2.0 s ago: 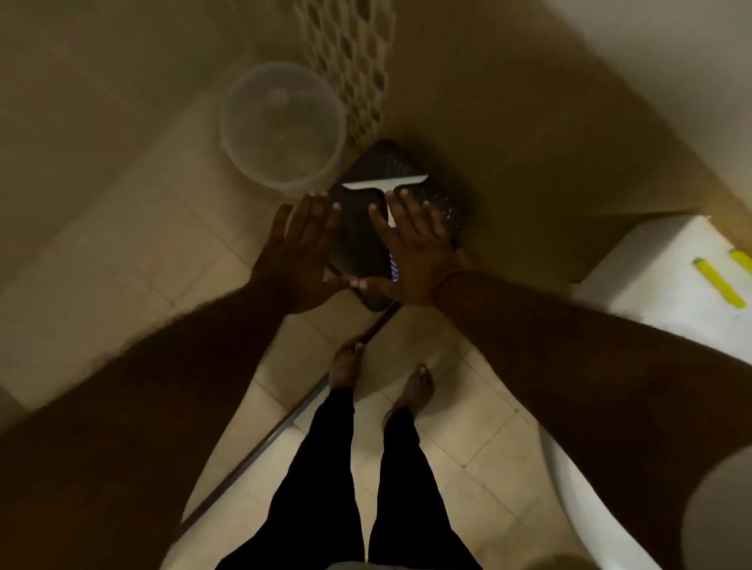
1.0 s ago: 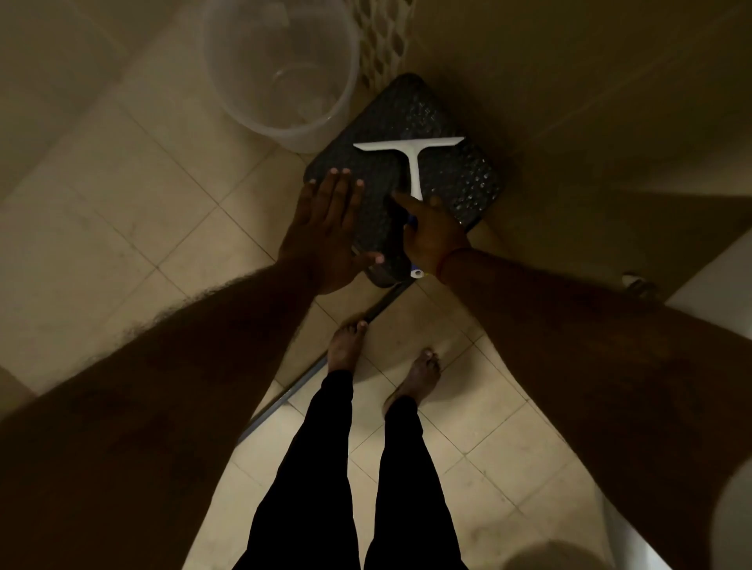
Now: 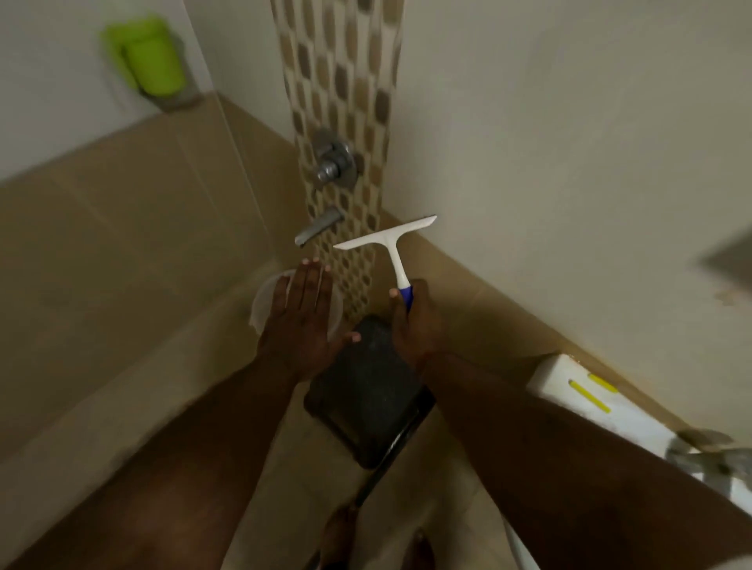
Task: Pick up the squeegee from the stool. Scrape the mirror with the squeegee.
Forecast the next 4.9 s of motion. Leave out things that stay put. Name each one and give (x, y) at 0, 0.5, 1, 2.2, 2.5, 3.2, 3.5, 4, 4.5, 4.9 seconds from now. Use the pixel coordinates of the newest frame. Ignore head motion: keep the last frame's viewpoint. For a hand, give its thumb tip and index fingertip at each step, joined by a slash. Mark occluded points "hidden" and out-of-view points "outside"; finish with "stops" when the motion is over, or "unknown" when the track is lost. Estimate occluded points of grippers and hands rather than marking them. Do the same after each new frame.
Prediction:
white and blue squeegee: (392, 249) (547, 13) hidden hidden hidden hidden hidden hidden outside outside
left hand: (359, 332)/(322, 270) (422, 191)/(374, 59) unknown
right hand: (395, 289)/(401, 298) (538, 110)/(543, 148) unknown

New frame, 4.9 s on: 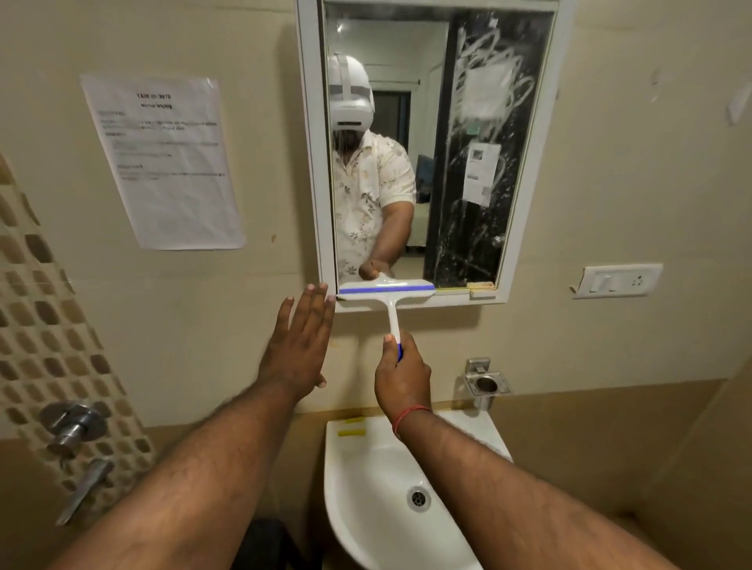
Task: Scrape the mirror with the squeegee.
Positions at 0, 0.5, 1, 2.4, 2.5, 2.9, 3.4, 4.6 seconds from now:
white and blue squeegee: (391, 308) (429, 189) (492, 13) (482, 2) (483, 2) (481, 2) (479, 14) (459, 167)
left hand: (325, 378)/(326, 293) (335, 257)/(320, 141) (328, 145)/outside (325, 161)/(305, 8) (324, 162)/(304, 8) (326, 161)/(307, 17) (334, 162)/(307, 28) (335, 302)/(320, 201)
right hand: (392, 335)/(384, 345) (431, 225)/(425, 215) (491, 37)/(501, 3) (482, 42)/(495, 1) (479, 43)/(493, 2) (481, 39)/(497, 1) (475, 55)/(490, 10) (454, 204)/(472, 168)

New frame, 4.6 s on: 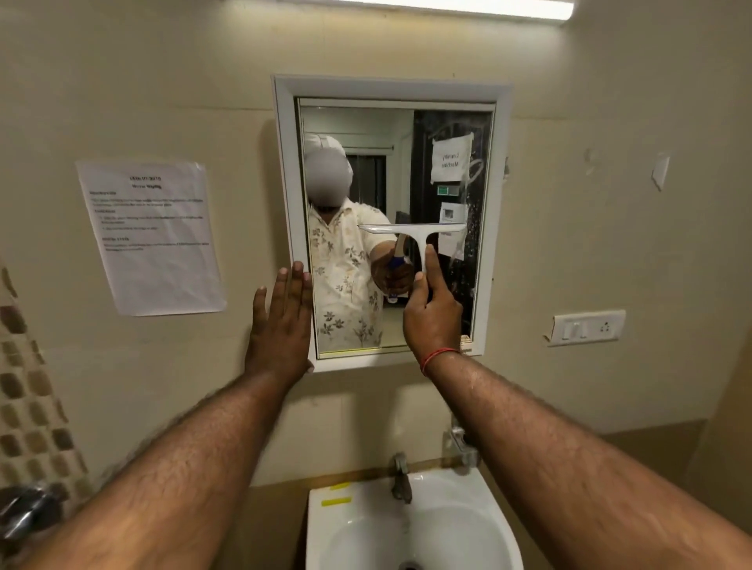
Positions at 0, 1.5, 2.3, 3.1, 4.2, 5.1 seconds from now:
white and blue squeegee: (422, 241) (417, 363) (424, 337) (456, 114) (454, 113) (454, 160)
left hand: (313, 367)/(297, 273) (317, 463)/(307, 376) (314, 403)/(299, 316) (300, 218)/(270, 91) (298, 228)/(274, 114) (312, 278)/(293, 172)
right hand: (420, 273)/(433, 241) (421, 391)/(427, 362) (430, 352)/(431, 329) (465, 123)/(465, 103) (459, 126)/(458, 104) (460, 180)/(462, 156)

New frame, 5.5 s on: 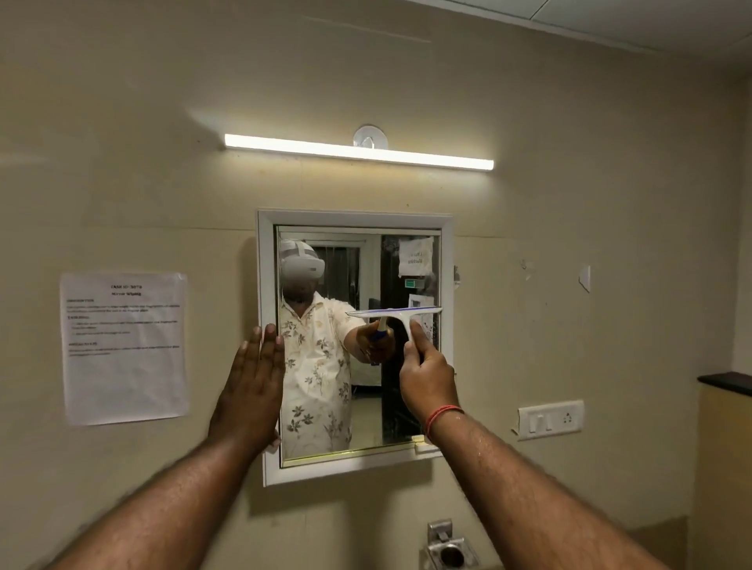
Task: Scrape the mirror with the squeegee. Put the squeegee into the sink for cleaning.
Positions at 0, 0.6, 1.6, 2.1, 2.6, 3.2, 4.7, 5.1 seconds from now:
white and blue squeegee: (407, 323) (406, 384) (405, 462) (405, 464) (406, 464) outside outside outside
left hand: (272, 448)/(269, 340) (268, 505)/(272, 396) (279, 569)/(272, 461) outside/(271, 473) outside/(266, 486) outside outside outside
right hand: (410, 341)/(414, 318) (412, 411)/(415, 386) (414, 491)/(415, 458) (412, 492)/(412, 461) (412, 488)/(415, 457) outside outside outside

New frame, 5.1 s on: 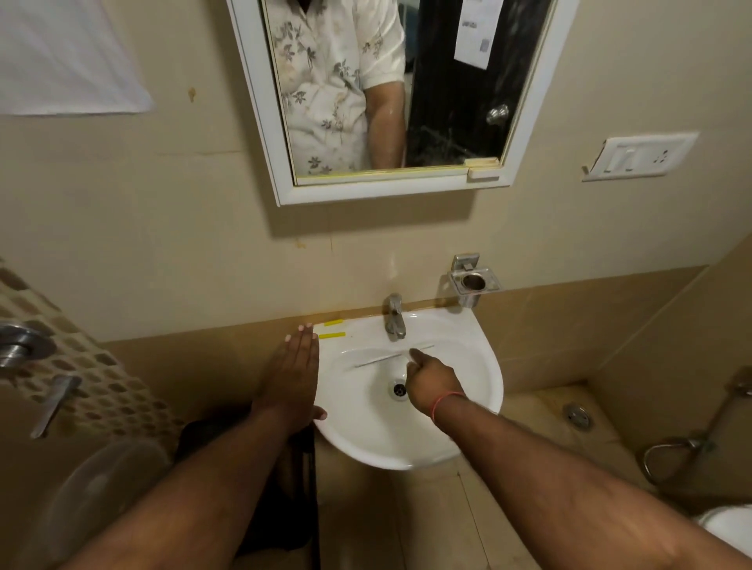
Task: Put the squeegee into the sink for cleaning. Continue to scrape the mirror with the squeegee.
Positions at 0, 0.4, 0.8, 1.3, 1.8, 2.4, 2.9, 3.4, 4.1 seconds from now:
white and blue squeegee: (408, 355) (382, 228) (381, 124) outside outside outside outside outside outside
left hand: (334, 411)/(309, 331) (302, 291)/(257, 182) (261, 184)/outside outside outside outside outside outside outside
right hand: (414, 364)/(413, 352) (397, 257)/(392, 224) (394, 139)/(375, 102) outside outside outside outside outside outside

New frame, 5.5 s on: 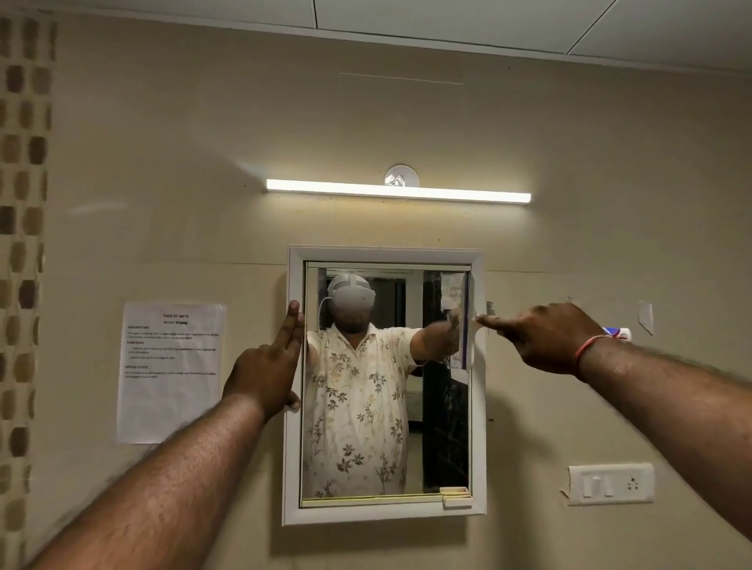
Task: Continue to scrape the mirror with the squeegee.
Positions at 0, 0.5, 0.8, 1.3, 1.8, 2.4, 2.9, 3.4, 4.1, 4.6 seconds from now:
white and blue squeegee: (476, 321) (374, 368) (331, 382) (308, 379) (309, 379) (339, 381) (428, 377) (467, 383) (467, 385) (335, 450)
left hand: (293, 408)/(300, 313) (292, 411)/(298, 322) (291, 418)/(297, 330) (293, 427)/(295, 337) (296, 427)/(294, 341) (293, 427)/(293, 344) (296, 431)/(293, 345) (294, 444)/(292, 354) (280, 465)/(293, 365) (276, 470)/(295, 373)
right hand: (504, 324)/(477, 304) (408, 387)/(376, 360) (361, 398)/(329, 371) (339, 401)/(306, 373) (340, 398)/(307, 370) (369, 405)/(340, 370) (454, 396)/(430, 363) (498, 399)/(468, 366) (498, 404)/(467, 370) (370, 468)/(336, 440)

